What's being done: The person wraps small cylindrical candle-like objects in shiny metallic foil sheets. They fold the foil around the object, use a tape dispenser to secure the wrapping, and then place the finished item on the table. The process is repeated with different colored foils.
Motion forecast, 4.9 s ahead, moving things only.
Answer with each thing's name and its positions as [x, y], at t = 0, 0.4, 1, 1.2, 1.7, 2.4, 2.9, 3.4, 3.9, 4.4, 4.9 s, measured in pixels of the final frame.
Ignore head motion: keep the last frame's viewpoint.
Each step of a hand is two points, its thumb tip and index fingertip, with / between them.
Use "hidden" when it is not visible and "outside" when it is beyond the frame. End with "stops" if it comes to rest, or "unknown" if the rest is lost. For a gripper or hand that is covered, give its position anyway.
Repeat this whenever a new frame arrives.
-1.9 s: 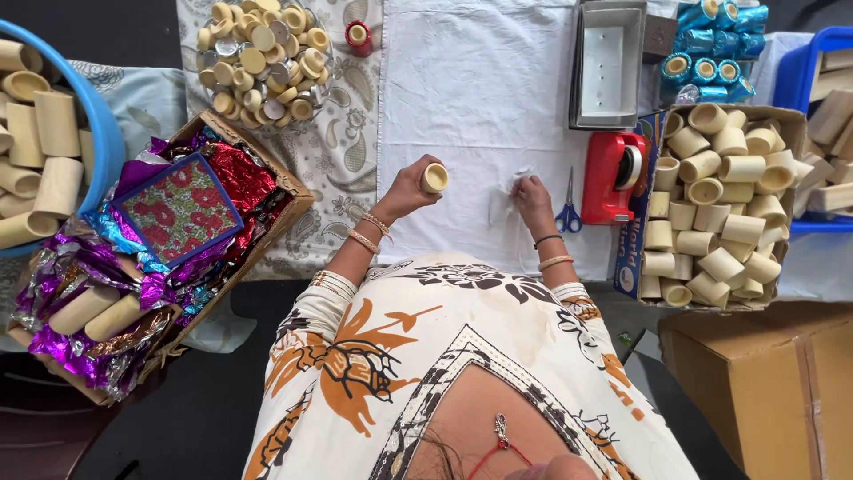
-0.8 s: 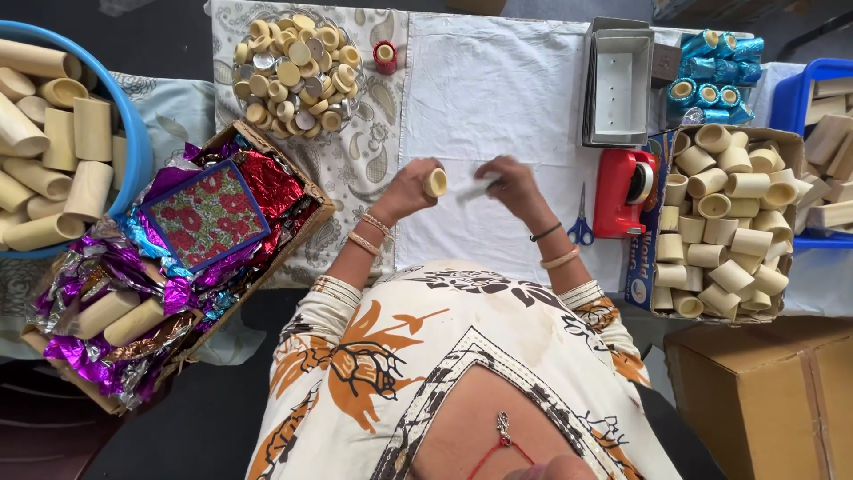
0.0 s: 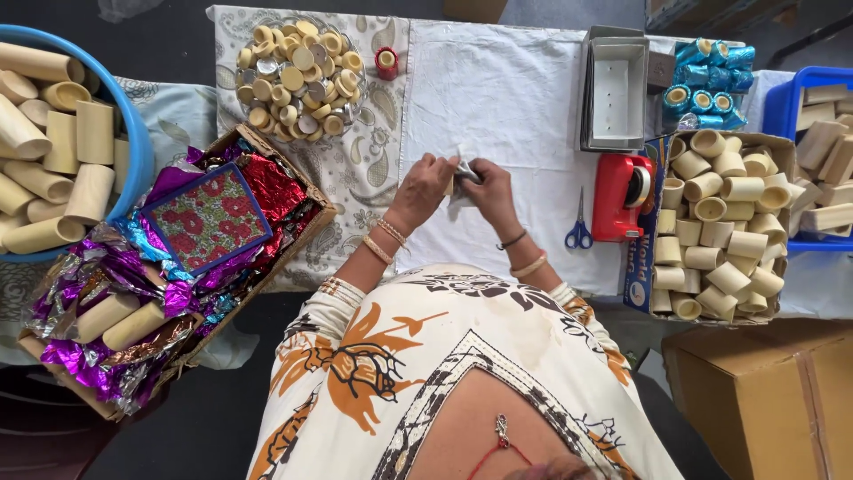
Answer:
cream cylindrical candle holder: [436, 172] [436, 166] [459, 145] [465, 150] [466, 164] [457, 154] [458, 176] [436, 169] [400, 174] stops
crumpled white wiping cloth: [462, 176] [494, 161] [483, 132] [487, 129] [474, 138] [476, 178] [464, 163] [523, 181] [546, 194] [544, 212] [544, 212]
left hand: [442, 182]/[453, 155] [454, 181]/[439, 141] [462, 141]/[457, 134] [459, 138]/[463, 135] [461, 144]/[467, 143] [471, 174]/[459, 144] [464, 182]/[468, 132] [455, 182]/[450, 151] [426, 190]/[416, 162] [284, 222]/[270, 203] [281, 214]/[277, 214]
right hand: [463, 179]/[467, 178] [500, 165]/[498, 161] [479, 148]/[467, 136] [472, 141]/[479, 123] [483, 137]/[452, 150] [479, 167]/[466, 165] [464, 174]/[467, 156] [532, 179]/[535, 172] [559, 183]/[569, 177] [458, 152]/[457, 149] [316, 217]/[309, 212]

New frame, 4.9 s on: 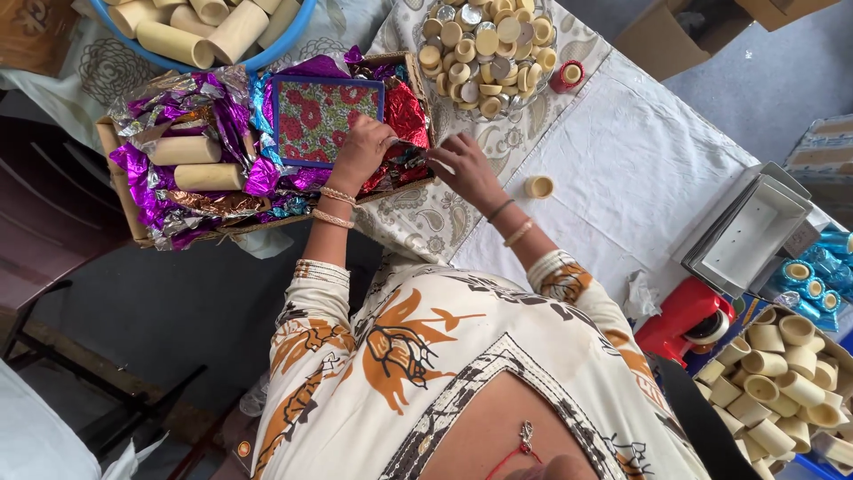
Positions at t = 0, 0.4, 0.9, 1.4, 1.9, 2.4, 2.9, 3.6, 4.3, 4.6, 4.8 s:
copper and silver foil sheet: hidden hidden hidden hidden hidden [423, 165] [429, 157] [421, 163] [431, 186] [437, 174] [443, 177]
red foil sheets: [407, 117] [406, 116] [409, 118] [412, 123] [414, 130] [416, 133] [415, 137] stops
left hand: [395, 141]/[392, 138] [400, 140]/[398, 137] [405, 148]/[410, 145] [410, 149]/[428, 141] [409, 147]/[426, 139] [407, 146]/[426, 140] [404, 164]/[423, 139] [404, 161]/[421, 138] [377, 150]/[400, 142] [422, 188]/[402, 147] [410, 176]/[409, 141]
right hand: [428, 165]/[426, 157] [423, 153]/[423, 141] [423, 168]/[413, 160] [430, 181]/[416, 169] [428, 188]/[420, 175] [430, 184]/[426, 176] [449, 161]/[450, 162] [441, 170]/[439, 161] [450, 187]/[446, 179] [449, 163]/[445, 155] [457, 172]/[451, 159]

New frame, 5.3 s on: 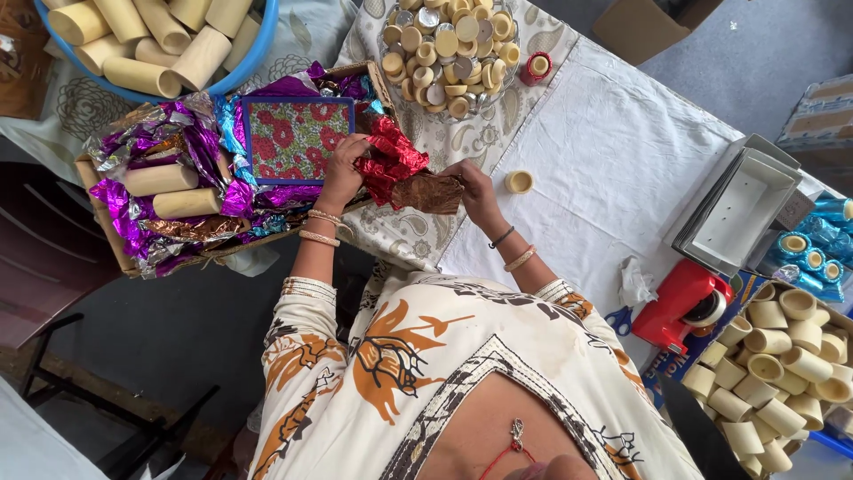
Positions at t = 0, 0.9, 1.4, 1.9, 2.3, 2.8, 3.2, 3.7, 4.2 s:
copper and silver foil sheet: [428, 193] [516, 166] [526, 201] [507, 204] [493, 206] stops
red foil sheets: [391, 156] [376, 160] [378, 161] [392, 169] [398, 173] [399, 163] [374, 129] [367, 127] [366, 127]
left hand: [358, 165]/[373, 141] [343, 155]/[347, 146] [344, 155]/[351, 143] [364, 167]/[379, 157] [379, 177]/[378, 176] [422, 172]/[391, 176] [396, 136]/[368, 119] [390, 136]/[374, 118] [368, 144]/[367, 141]
right hand: [457, 188]/[445, 174] [511, 186]/[507, 177] [538, 205]/[570, 193] [521, 194]/[526, 174] [519, 193]/[528, 167] [514, 195]/[521, 172] stops

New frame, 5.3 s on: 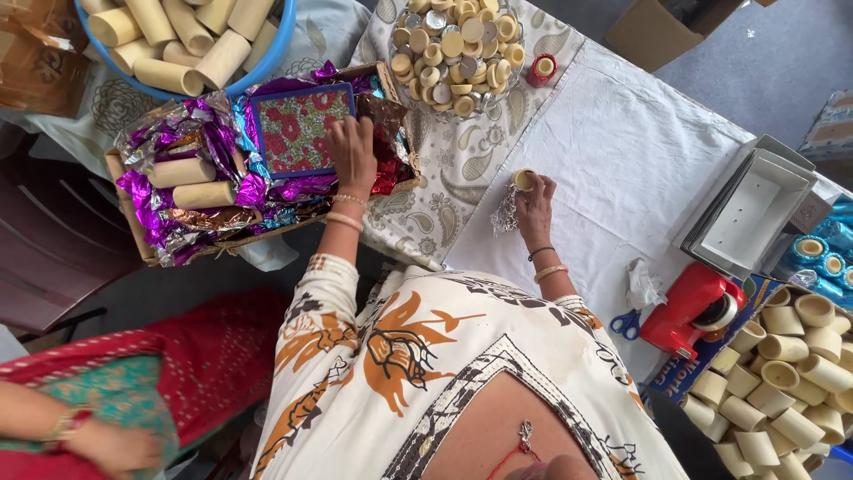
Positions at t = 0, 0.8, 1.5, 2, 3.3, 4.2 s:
cream cylindrical candle holder: [524, 180] [527, 182] [532, 186] [540, 191] [553, 190] [556, 183]
copper and silver foil sheet: [505, 211] [505, 211] [541, 202] [504, 237] [563, 180] [564, 176]
floral tray with blue rim: [304, 129] [318, 138] stops
left hand: [355, 137]/[364, 128] [406, 161]/[394, 131] [538, 216]/[536, 211] [489, 219]/[509, 215] [511, 206]/[537, 200] [545, 183]/[546, 177]
right hand: [520, 194]/[529, 174] [525, 199]/[531, 177] [533, 210]/[553, 184] [530, 204]/[544, 173] [549, 205]/[561, 189] [559, 191]/[562, 182]

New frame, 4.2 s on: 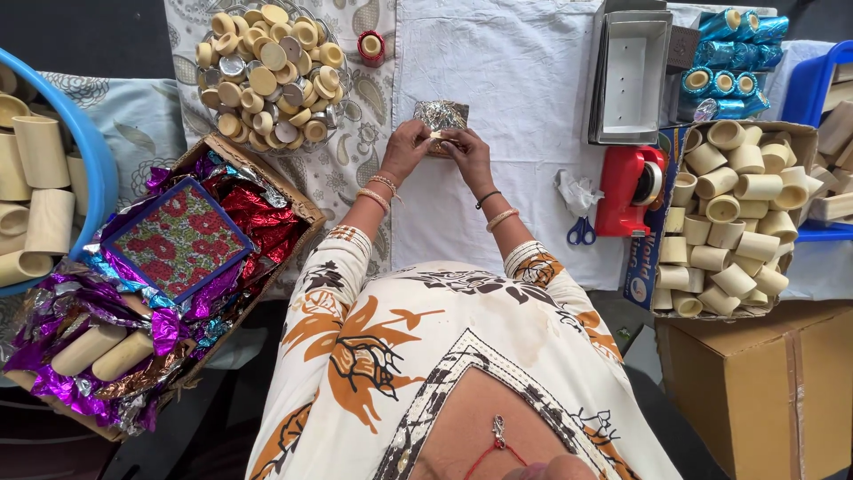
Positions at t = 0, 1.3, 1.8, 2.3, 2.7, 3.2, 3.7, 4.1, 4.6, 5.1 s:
copper and silver foil sheet: [441, 124] [436, 131] [438, 135] [444, 149] [443, 152] [443, 153] [444, 154] [438, 148] [431, 149] [431, 151]
left hand: [429, 141]/[425, 135] [431, 151]/[440, 138] [430, 160]/[439, 140] [435, 159]/[434, 143] [434, 155]/[437, 124] [432, 151]/[433, 150] [429, 162]/[431, 161] [433, 164]/[431, 159] [426, 153]/[411, 140] [398, 148]/[390, 134]
right hand: [444, 143]/[441, 132] [444, 127]/[451, 127] [444, 123]/[443, 105] [449, 141]/[446, 137] [451, 149]/[444, 142] [457, 161]/[452, 156] [447, 178]/[455, 172] [446, 171]/[437, 156] stops

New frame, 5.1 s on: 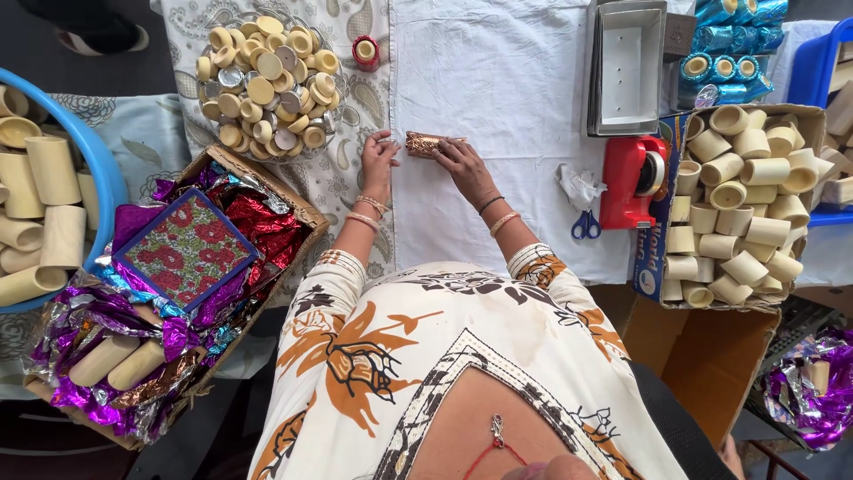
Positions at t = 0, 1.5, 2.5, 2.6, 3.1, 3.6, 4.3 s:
left hand: [396, 144]/[388, 131] [420, 158]/[429, 145] stops
right hand: [447, 162]/[434, 148] [565, 197]/[569, 190] [632, 215]/[639, 218] [636, 213]/[641, 215] [636, 219]/[649, 219] [628, 225]/[634, 228] [544, 229]/[547, 224]

